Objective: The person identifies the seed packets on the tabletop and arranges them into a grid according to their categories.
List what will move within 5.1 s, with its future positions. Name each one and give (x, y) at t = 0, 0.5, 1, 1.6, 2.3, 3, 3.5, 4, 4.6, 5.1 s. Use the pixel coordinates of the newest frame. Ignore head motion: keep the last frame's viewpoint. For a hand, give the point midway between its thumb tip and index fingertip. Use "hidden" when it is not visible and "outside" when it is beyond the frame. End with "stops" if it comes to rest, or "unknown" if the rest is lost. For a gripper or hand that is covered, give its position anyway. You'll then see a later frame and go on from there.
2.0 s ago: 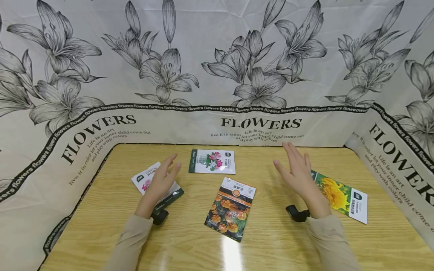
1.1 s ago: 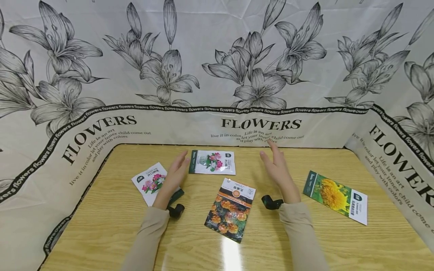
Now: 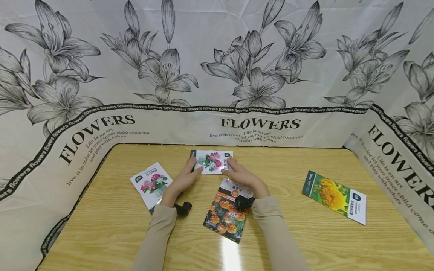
left hand: (205, 161) (209, 168) (211, 172) (212, 163) (212, 163) (211, 164) (212, 167) (213, 170) (215, 172) (216, 174)

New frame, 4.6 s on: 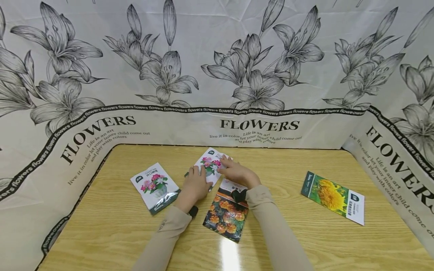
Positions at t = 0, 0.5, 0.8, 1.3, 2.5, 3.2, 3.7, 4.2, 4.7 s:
left hand: (214, 173) (216, 175) (216, 176) (216, 177) (218, 175) (218, 176) (222, 178) (230, 198) (233, 218)
right hand: (226, 163) (223, 161) (221, 161) (218, 160) (216, 165) (215, 166) (219, 162) (230, 167) (240, 188)

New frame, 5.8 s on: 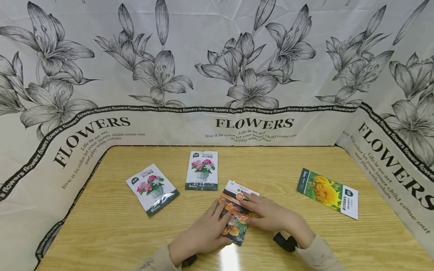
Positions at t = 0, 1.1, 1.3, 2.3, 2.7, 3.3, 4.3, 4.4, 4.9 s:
left hand: (239, 224) (239, 217) (235, 209) (215, 176) stops

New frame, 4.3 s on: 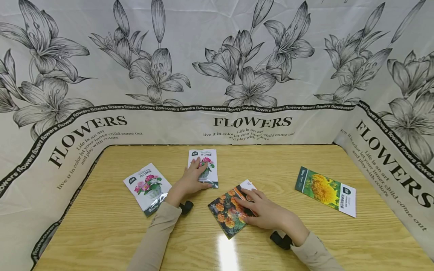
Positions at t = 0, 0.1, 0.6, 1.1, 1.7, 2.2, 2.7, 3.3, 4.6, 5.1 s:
orange marigold seed packet: (237, 209) (237, 209) (238, 208) (238, 208) (239, 207) (240, 208) (241, 209) (245, 209) stops

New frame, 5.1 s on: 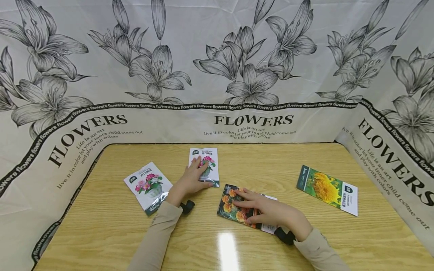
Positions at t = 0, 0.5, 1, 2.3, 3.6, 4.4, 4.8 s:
right hand: (246, 211) (245, 207) (244, 205) (246, 199) (247, 196) (252, 203) (253, 210)

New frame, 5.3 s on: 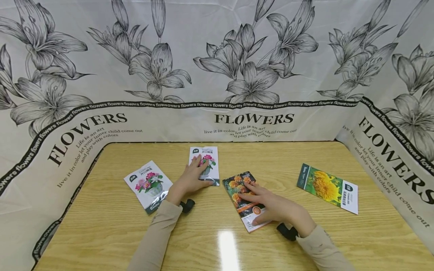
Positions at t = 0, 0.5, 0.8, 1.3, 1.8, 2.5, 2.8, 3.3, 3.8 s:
orange marigold seed packet: (248, 199) (247, 196) (245, 193) (244, 187) (243, 183) (241, 176) (240, 174) (239, 170) hidden
right hand: (252, 207) (248, 201) (246, 198) (244, 193) (242, 188) (239, 181) unknown

